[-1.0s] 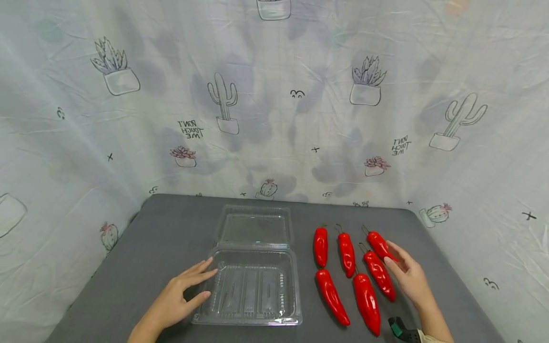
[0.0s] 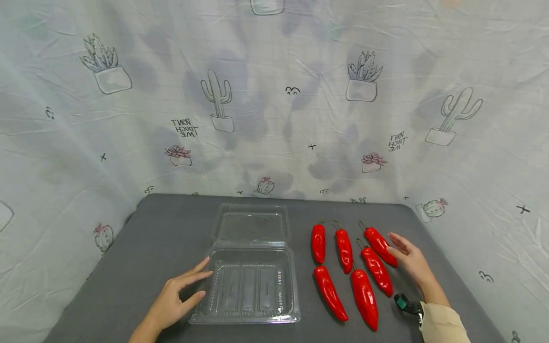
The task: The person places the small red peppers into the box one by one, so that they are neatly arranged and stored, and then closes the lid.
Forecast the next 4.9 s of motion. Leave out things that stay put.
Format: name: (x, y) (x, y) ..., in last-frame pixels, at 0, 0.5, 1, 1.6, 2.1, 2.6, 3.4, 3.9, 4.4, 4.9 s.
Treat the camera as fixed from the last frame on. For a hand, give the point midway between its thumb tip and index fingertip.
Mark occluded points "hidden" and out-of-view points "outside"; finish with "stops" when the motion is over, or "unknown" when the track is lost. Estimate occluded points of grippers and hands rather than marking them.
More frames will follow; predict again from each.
red chili pepper: (380, 246) (379, 245) (379, 244) (385, 248) (384, 245) (365, 244) (319, 252) (292, 261) (265, 272) (253, 283)
right hand: (388, 242) (380, 244) (380, 245) (387, 248) (386, 245) (368, 246) (323, 255) (294, 263) (264, 274) (251, 285)

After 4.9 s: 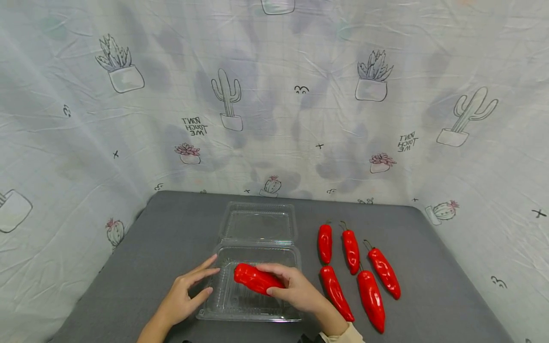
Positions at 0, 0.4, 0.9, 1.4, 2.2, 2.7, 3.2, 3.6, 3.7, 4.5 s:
red chili pepper: (259, 280) (258, 290) (256, 300) stops
right hand: (258, 283) (255, 292) (253, 301) (253, 305) (251, 296) (254, 280) (283, 265) (321, 260) (328, 260) (388, 261)

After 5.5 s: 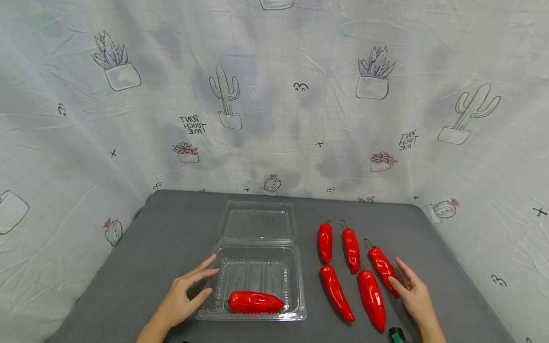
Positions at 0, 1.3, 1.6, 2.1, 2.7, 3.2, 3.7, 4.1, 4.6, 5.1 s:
red chili pepper: (383, 270) (384, 269) (384, 269) (385, 269) (387, 269) (390, 267) (385, 266) (381, 266) (367, 268) (348, 266)
right hand: (392, 268) (385, 272) (384, 274) (388, 274) (390, 274) (392, 271) (386, 269) (381, 268) (366, 269) (347, 268)

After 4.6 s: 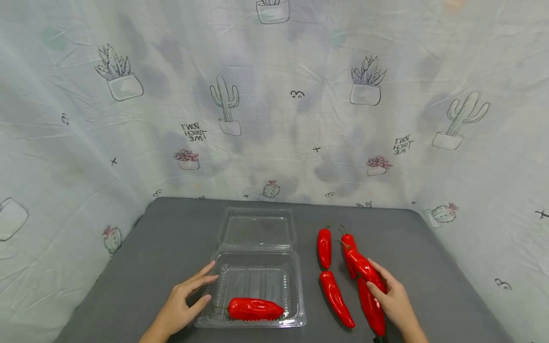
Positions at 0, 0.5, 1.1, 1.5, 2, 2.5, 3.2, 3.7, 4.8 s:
red chili pepper: (365, 271) (346, 268) (313, 267) (293, 269) (270, 268) (262, 273) (261, 283) (260, 284) (262, 288)
right hand: (366, 273) (346, 272) (315, 272) (295, 274) (270, 273) (260, 278) (258, 286) stops

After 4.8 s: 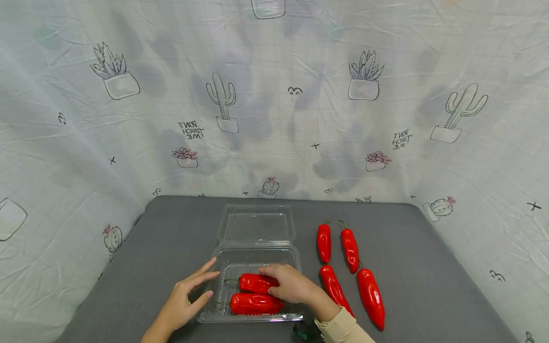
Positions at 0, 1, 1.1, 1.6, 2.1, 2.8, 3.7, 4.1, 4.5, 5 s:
red chili pepper: (371, 298) (371, 298) (371, 298) (371, 298) (371, 298) (371, 298) (371, 295) (371, 294) (372, 292) (375, 285)
right hand: (260, 284) (270, 265) (274, 263) (319, 266) (360, 270) (365, 281) (366, 287) (368, 288) (370, 285) (373, 278)

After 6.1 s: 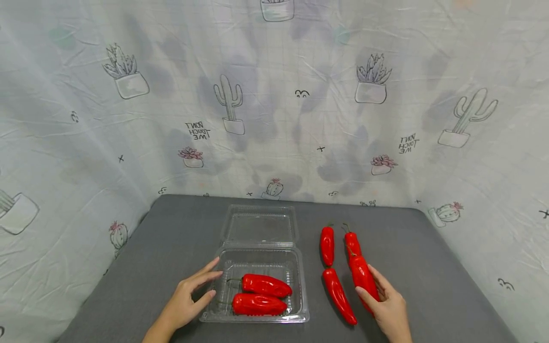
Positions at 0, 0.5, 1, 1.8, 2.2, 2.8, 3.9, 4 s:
red chili pepper: (364, 281) (347, 278) (326, 267) (294, 258) (282, 260) (275, 264) (269, 266) (269, 266)
right hand: (360, 278) (342, 274) (321, 267) (287, 260) (275, 262) (267, 266) (259, 269) (260, 269)

